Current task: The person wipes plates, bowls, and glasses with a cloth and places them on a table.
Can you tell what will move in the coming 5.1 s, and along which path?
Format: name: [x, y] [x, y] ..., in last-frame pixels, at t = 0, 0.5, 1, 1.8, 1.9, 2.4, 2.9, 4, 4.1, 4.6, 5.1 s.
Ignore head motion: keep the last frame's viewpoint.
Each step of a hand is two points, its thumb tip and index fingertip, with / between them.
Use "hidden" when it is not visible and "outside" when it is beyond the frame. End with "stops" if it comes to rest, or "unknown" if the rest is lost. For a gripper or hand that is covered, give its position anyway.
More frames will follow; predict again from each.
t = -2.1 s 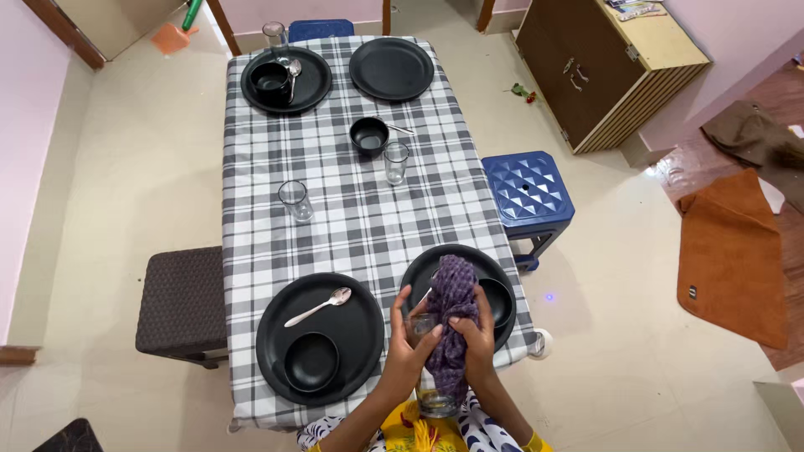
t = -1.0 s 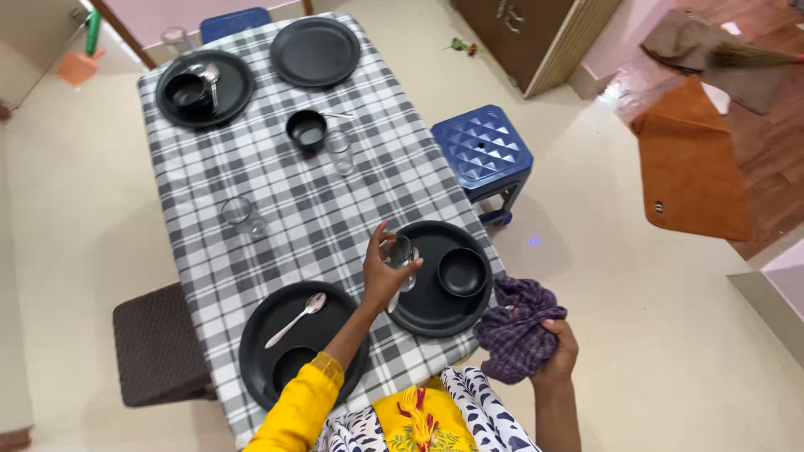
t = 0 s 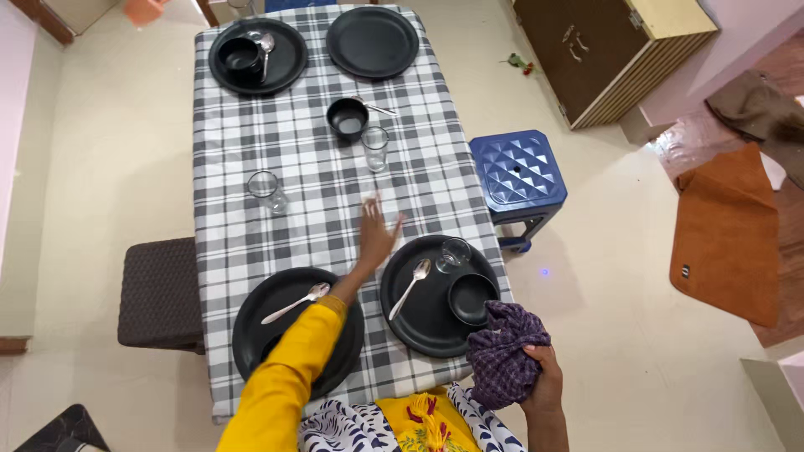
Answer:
purple checked cloth: [505, 353] [446, 363] [398, 287] [429, 342] [421, 350] [407, 325] [380, 333] [392, 369] [390, 369] [412, 366] [444, 371]
clear drinking glass: [268, 192] [277, 206] [352, 295] [386, 346] [379, 343] [376, 343] [341, 355] [254, 286] [264, 288] [288, 295] [276, 305]
steel spoon: [297, 303] [297, 303] [297, 303] [297, 303] [297, 303] [297, 303] [297, 303] [297, 303] [297, 303] [316, 306] [325, 300]
left hand: [406, 215]/[376, 189] [295, 201]/[291, 201] [368, 282]/[377, 306] [389, 319]/[370, 327] [387, 308]/[362, 292] [407, 335]/[371, 303] [381, 348]/[335, 303] [278, 279]/[239, 263] [290, 287]/[257, 269] [309, 300]/[291, 275] [322, 307]/[303, 292]
right hand: [532, 346]/[517, 326] [488, 349]/[459, 325] [374, 314]/[393, 295] [418, 310]/[405, 297] [412, 315]/[401, 298] [419, 298]/[406, 287] [400, 315]/[399, 301] [420, 332]/[404, 332] [419, 333]/[406, 331] [441, 329]/[429, 325] [458, 333]/[443, 331]

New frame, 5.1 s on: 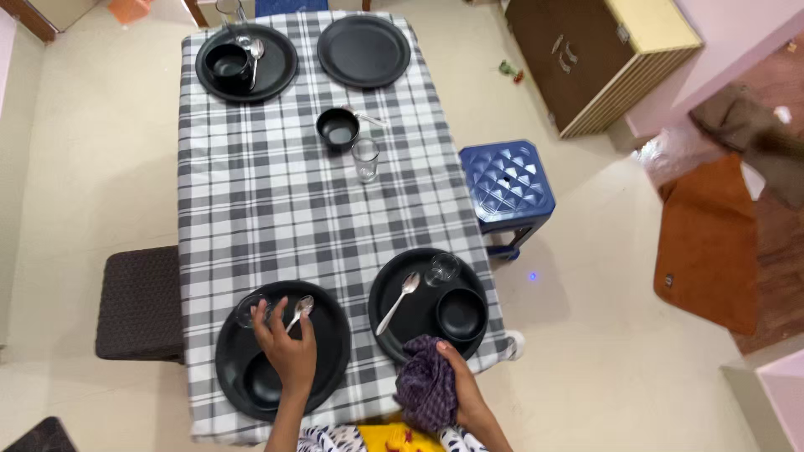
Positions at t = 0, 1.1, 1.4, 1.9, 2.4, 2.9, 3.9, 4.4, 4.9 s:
purple checked cloth: [426, 383] outside outside outside [675, 405] [720, 295] [663, 107] [616, 9] outside
clear drinking glass: [258, 313] [260, 284] stops
left hand: [305, 315]/[286, 300] outside outside outside [686, 392]/[666, 381] [755, 287]/[729, 285] [644, 112]/[621, 123] [596, 10]/[595, 18] outside
right hand: [442, 344]/[426, 342] outside outside/[525, 451] outside [690, 413]/[681, 382] [727, 305]/[718, 290] [688, 91]/[671, 86] outside outside

